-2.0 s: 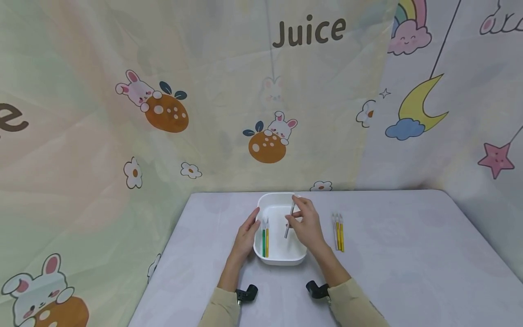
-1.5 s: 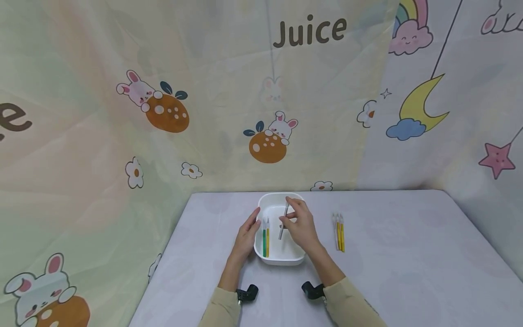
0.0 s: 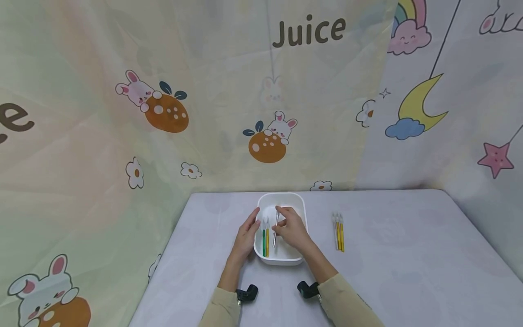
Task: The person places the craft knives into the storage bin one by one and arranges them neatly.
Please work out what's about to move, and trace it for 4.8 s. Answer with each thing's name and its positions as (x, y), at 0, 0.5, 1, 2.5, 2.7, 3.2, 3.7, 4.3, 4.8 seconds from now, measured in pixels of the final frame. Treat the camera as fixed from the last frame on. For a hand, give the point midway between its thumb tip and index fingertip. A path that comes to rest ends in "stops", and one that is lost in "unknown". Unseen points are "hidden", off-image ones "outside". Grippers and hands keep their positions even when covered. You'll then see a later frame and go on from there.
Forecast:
silver craft knife: (276, 229) (275, 233) (274, 236) stops
right hand: (276, 219) (273, 227) (271, 230) (269, 236) (268, 236) (269, 233) (270, 223) (278, 215) (286, 210)

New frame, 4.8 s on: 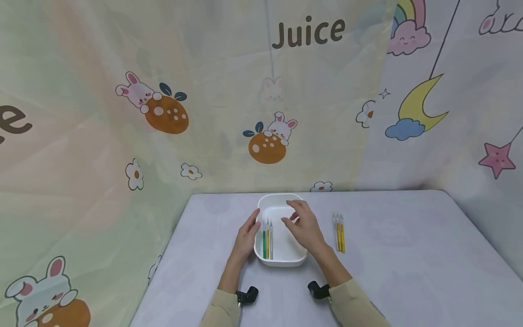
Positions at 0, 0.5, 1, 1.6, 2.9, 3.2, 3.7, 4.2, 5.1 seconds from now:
right hand: (286, 211) (298, 209) (309, 206) (319, 204) (330, 207) (331, 208) (332, 212) (332, 215) (327, 218)

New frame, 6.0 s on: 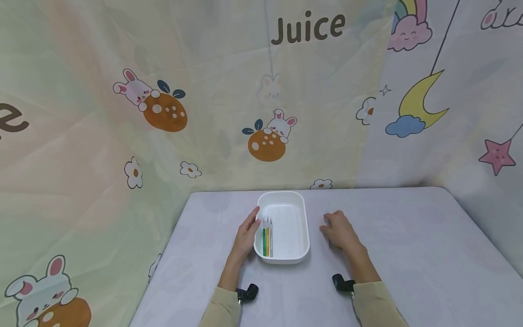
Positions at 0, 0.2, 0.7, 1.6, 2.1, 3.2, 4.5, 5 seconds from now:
silver craft knife: (328, 231) (324, 231) (325, 230) (326, 231) (325, 231) (322, 227) (313, 220) (303, 221)
right hand: (325, 223) (324, 224) (323, 226) (325, 228) (324, 227) (321, 217) (314, 209) (305, 209)

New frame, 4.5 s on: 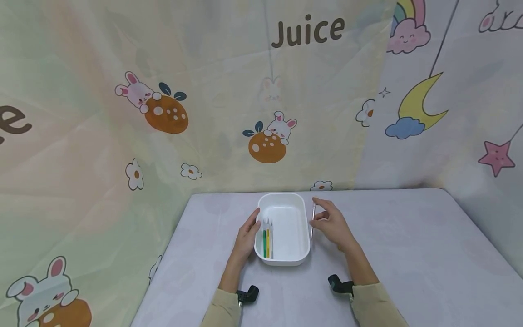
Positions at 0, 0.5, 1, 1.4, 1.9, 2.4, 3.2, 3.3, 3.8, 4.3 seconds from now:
silver craft knife: (313, 222) (303, 222) (297, 225) (290, 227) (284, 227) (282, 226) (279, 228) (278, 228) (278, 231) (278, 233)
right hand: (314, 211) (305, 210) (297, 214) (290, 216) (283, 216) (281, 216) (278, 217) (278, 217) (277, 219) (275, 225)

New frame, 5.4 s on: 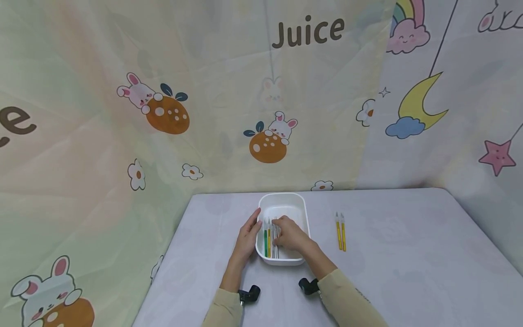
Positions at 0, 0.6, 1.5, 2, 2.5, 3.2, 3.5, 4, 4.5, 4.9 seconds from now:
right hand: (273, 234) (273, 234) (273, 234) (274, 232) (276, 223) (280, 213) (288, 210) (297, 209) (306, 207) (309, 208)

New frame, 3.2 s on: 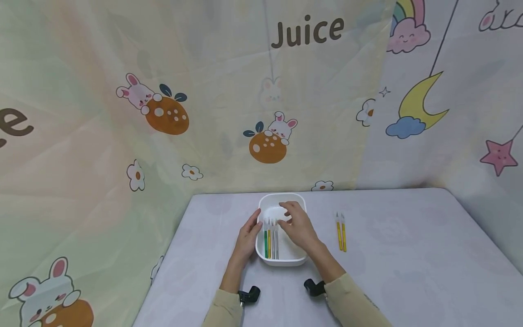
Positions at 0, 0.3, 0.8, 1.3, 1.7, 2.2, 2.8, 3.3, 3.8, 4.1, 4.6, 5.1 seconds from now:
right hand: (280, 214) (288, 211) (297, 209) (306, 208) (309, 208) (314, 207) (323, 207) (329, 210) (334, 213) (332, 214) (333, 218) (327, 224)

